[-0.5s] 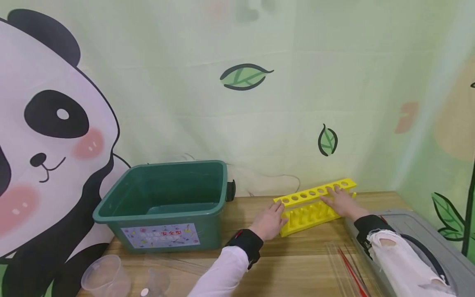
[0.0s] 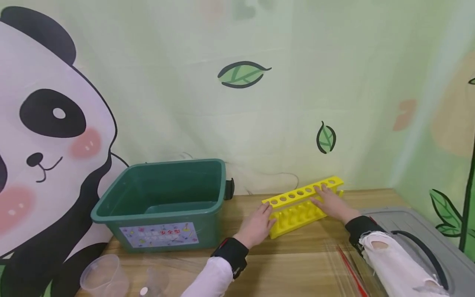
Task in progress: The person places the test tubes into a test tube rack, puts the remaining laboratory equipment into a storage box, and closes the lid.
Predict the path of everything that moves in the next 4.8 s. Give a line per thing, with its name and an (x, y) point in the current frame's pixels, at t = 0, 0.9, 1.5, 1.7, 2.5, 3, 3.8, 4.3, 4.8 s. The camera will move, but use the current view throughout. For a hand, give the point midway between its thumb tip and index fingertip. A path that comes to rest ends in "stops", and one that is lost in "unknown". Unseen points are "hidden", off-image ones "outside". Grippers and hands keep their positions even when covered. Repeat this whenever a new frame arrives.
yellow test tube rack: (303, 207) (290, 215) (283, 219) (279, 221) (271, 237) (264, 247) (268, 253) (271, 258) (274, 260)
left hand: (268, 208) (251, 210) (243, 214) (237, 218) (227, 234) (220, 238) (218, 238) (221, 240) (222, 243)
right hand: (305, 191) (310, 184) (306, 190) (301, 193) (295, 199) (293, 210) (300, 225) (306, 234) (306, 235)

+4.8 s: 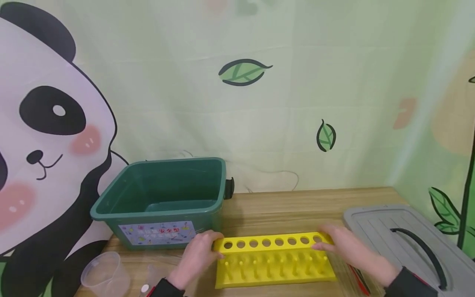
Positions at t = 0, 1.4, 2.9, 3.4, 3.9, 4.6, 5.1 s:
clear test tube: (165, 262) (179, 263) hidden (185, 268) (189, 273) (194, 282) (194, 284)
left hand: (222, 240) (175, 241) unknown

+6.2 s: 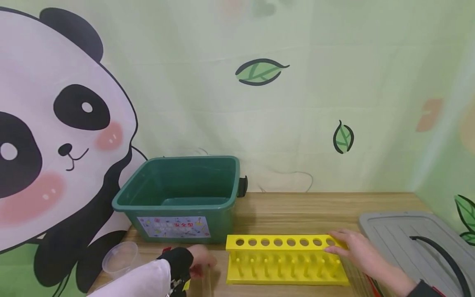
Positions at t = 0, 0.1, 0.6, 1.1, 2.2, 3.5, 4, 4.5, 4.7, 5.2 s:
clear test tube: (208, 279) (209, 279) (210, 273) (209, 265) (204, 253) (209, 229) (216, 217) (221, 205) (223, 207) (229, 210)
left hand: (212, 258) (214, 258) (214, 261) (211, 260) (208, 250) (213, 221) (219, 212) (223, 204) (226, 203) (231, 205)

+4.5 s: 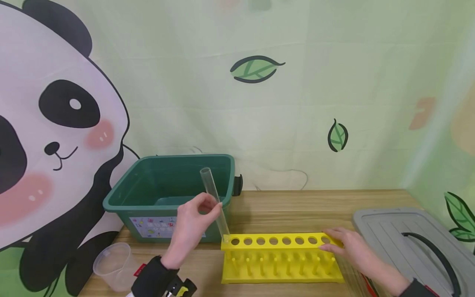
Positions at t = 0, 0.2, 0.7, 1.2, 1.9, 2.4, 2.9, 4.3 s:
clear test tube: (216, 205) (218, 206) (224, 209) (227, 213) (232, 225) (234, 231) (235, 234) (235, 236)
left hand: (218, 203) (221, 202) (226, 205) (228, 207) (231, 216) (234, 221) (234, 225) (234, 227)

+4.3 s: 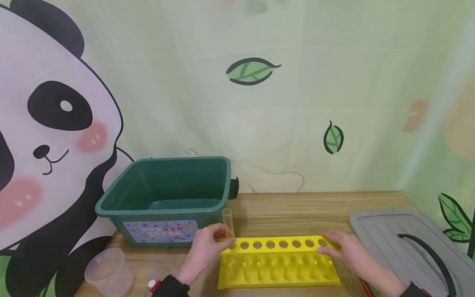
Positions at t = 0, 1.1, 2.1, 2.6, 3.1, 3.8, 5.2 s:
clear test tube: hidden hidden (348, 276) (348, 276) (349, 274) (349, 271) (359, 243)
right hand: (309, 234) (309, 235) (323, 220) (336, 244) unknown

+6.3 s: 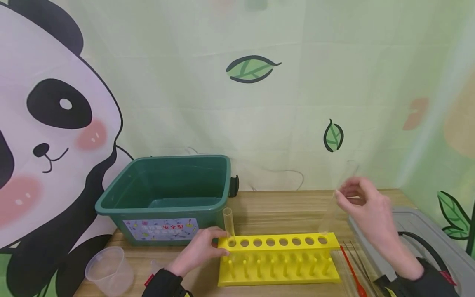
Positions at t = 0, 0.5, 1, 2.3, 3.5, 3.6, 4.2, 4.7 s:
clear test tube: (338, 197) (309, 201) (286, 206) (251, 220) (244, 238) stops
right hand: (329, 187) (302, 192) (281, 199) (247, 213) (240, 224) stops

